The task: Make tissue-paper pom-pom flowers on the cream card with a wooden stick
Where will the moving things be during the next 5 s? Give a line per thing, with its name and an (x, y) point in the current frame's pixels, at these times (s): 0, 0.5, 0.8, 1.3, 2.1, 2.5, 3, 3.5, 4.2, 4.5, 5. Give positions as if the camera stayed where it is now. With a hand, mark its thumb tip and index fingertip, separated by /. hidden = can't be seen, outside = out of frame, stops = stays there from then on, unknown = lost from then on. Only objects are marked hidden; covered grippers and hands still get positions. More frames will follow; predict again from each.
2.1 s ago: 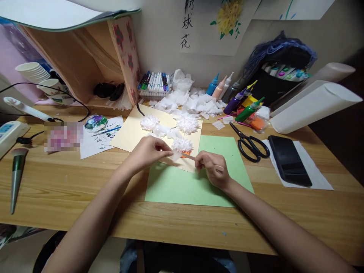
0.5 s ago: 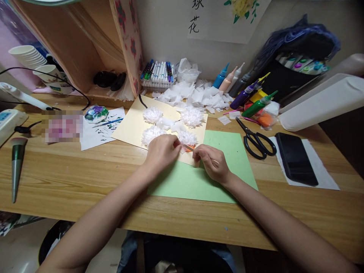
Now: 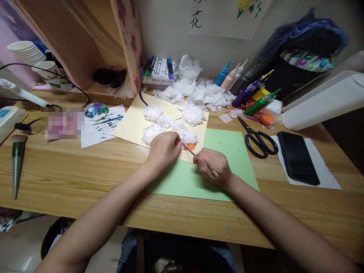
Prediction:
wooden stick: (200, 160) (199, 148) (203, 150) (199, 152) (207, 138) (217, 152) (222, 153) (202, 163) (197, 148) (203, 136) (209, 157)
small white tissue piece: hidden hidden hidden hidden hidden (158, 122) (178, 136) (180, 145) (182, 144) (182, 143) (184, 149)
left hand: (178, 141)/(177, 144) (179, 141)/(177, 144) (179, 140)/(176, 143) (179, 139)/(176, 142) (155, 119)/(154, 123) (158, 120)/(157, 123) (176, 134)/(176, 134) (180, 141)/(180, 143) (176, 133)/(173, 140) stops
right hand: (198, 158)/(194, 167) (198, 135)/(196, 154) (208, 137)/(201, 157) (197, 144)/(197, 160) (205, 122)/(201, 143) (225, 143)/(212, 161) (231, 145)/(215, 161) (200, 162)/(198, 171) (195, 138)/(195, 155) (200, 118)/(196, 139) (206, 149)/(201, 163)

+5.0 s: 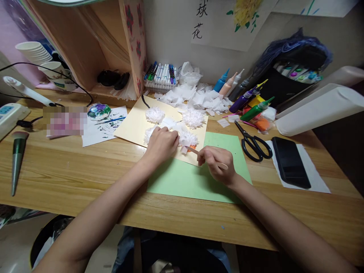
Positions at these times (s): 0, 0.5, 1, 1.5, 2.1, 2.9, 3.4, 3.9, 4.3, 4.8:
wooden stick: (208, 158) (199, 149) (204, 148) (200, 158) (200, 152) (198, 151) (205, 149) (219, 148) (220, 147) (217, 149)
left hand: (178, 136)/(174, 143) (177, 137)/(174, 143) (182, 144)/(177, 141) (178, 139)/(176, 139) (180, 140)/(177, 139) (180, 140)/(176, 139) (180, 140)/(177, 140) (177, 124)/(175, 122) (178, 116)/(178, 119) (176, 116)/(174, 114)
right hand: (205, 151)/(200, 164) (197, 141)/(195, 157) (202, 135)/(196, 149) (196, 157)/(195, 166) (195, 145)/(196, 159) (196, 143)/(196, 159) (207, 141)/(202, 157) (226, 137)/(214, 152) (229, 137)/(216, 152) (224, 138)/(212, 154)

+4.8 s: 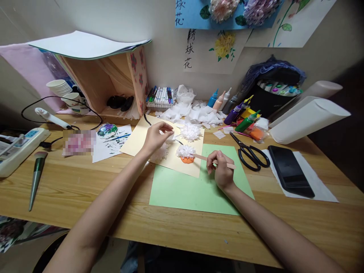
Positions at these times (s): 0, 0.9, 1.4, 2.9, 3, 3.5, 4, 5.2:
wooden stick: (213, 161) (212, 173) (200, 172) (198, 167) (199, 167) (195, 164) (208, 168) (215, 167)
small white tissue piece: (172, 137) (184, 161) (182, 162) (182, 158) (182, 158) hidden hidden hidden
small white tissue piece: hidden hidden hidden hidden hidden hidden (173, 139) (190, 157)
left hand: (174, 132)/(173, 130) (187, 160)/(189, 155) (184, 156)/(185, 152) (175, 154)/(176, 154) (176, 154)/(176, 153) (175, 154)/(177, 147) (171, 141)/(172, 139) (192, 155)/(192, 155)
right hand: (218, 150)/(209, 165) (217, 167)/(210, 183) (198, 168)/(197, 179) (196, 161)/(194, 174) (197, 160)/(194, 173) (194, 156)/(194, 170) (209, 161)/(205, 175) (215, 160)/(211, 173)

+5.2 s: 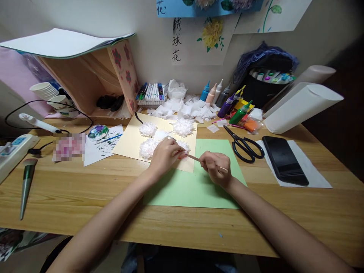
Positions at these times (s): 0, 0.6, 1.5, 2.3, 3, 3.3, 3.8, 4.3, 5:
wooden stick: (205, 162) (200, 159) (203, 164) (199, 155) (209, 159) (217, 150) stops
small white tissue piece: hidden hidden hidden hidden hidden (164, 134) (161, 135) (167, 142) (163, 137)
left hand: (184, 151)/(184, 152) (171, 142)/(175, 140) (169, 144)/(171, 139) (169, 145)/(172, 140) (167, 145)/(171, 140) (165, 137)/(164, 132) (162, 128)/(161, 130) (166, 137)/(166, 135) (162, 140)/(161, 137)
right hand: (205, 156)/(203, 168) (199, 152)/(197, 165) (205, 157)/(201, 171) (197, 143)/(194, 159) (212, 151)/(207, 166) (230, 137)/(215, 154) (230, 137)/(216, 154) (228, 138)/(215, 155) (227, 139)/(214, 156)

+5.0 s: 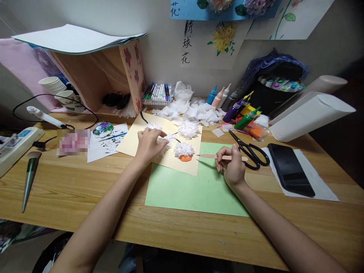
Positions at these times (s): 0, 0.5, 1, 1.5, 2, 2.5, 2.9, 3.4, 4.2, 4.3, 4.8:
wooden stick: (222, 157) (223, 157) (223, 158) (225, 161) (205, 170) (201, 165) (203, 157) (199, 169) (191, 149) (192, 151) (216, 163)
small white tissue piece: (168, 138) (167, 140) (161, 130) (191, 164) (184, 158) (183, 156) hidden hidden hidden hidden hidden
left hand: (167, 141)/(166, 138) (165, 139)/(166, 138) (158, 130)/(160, 126) (187, 156)/(193, 140) (180, 152)/(188, 141) (172, 144)/(179, 138) (175, 145)/(179, 139) (176, 145)/(179, 139) (175, 145)/(179, 139) (175, 145)/(179, 139) (171, 139)/(169, 136)
right hand: (234, 144)/(220, 161) (235, 144)/(220, 161) (234, 144)/(220, 161) (241, 150)/(223, 164) (206, 166)/(198, 175) (199, 160)/(195, 169) (204, 144)/(198, 157) (197, 163)/(193, 173) (186, 135)/(186, 153) (190, 138)/(189, 154) (222, 153)/(211, 167)

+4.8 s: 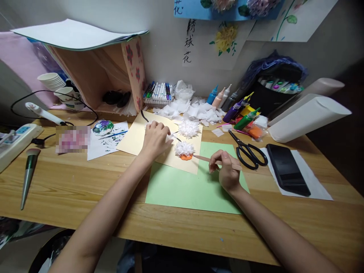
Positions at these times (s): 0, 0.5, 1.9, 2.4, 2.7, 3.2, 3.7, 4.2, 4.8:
wooden stick: (216, 162) (216, 165) (207, 171) (206, 170) (203, 168) (195, 151) (200, 160) (205, 168) (197, 157)
small white tissue piece: (169, 138) (168, 135) (187, 156) (187, 156) (184, 158) hidden hidden hidden hidden
left hand: (171, 138)/(169, 135) (165, 132)/(165, 135) (186, 151)/(184, 153) (186, 153)/(183, 155) (179, 145)/(181, 145) (170, 146)/(177, 138) stops
right hand: (223, 153)/(212, 166) (221, 154)/(211, 168) (209, 166)/(202, 176) (205, 164)/(198, 173) (201, 163)/(195, 170) (195, 137)/(192, 152) (198, 154)/(195, 165) (204, 164)/(199, 174) (194, 149)/(192, 161)

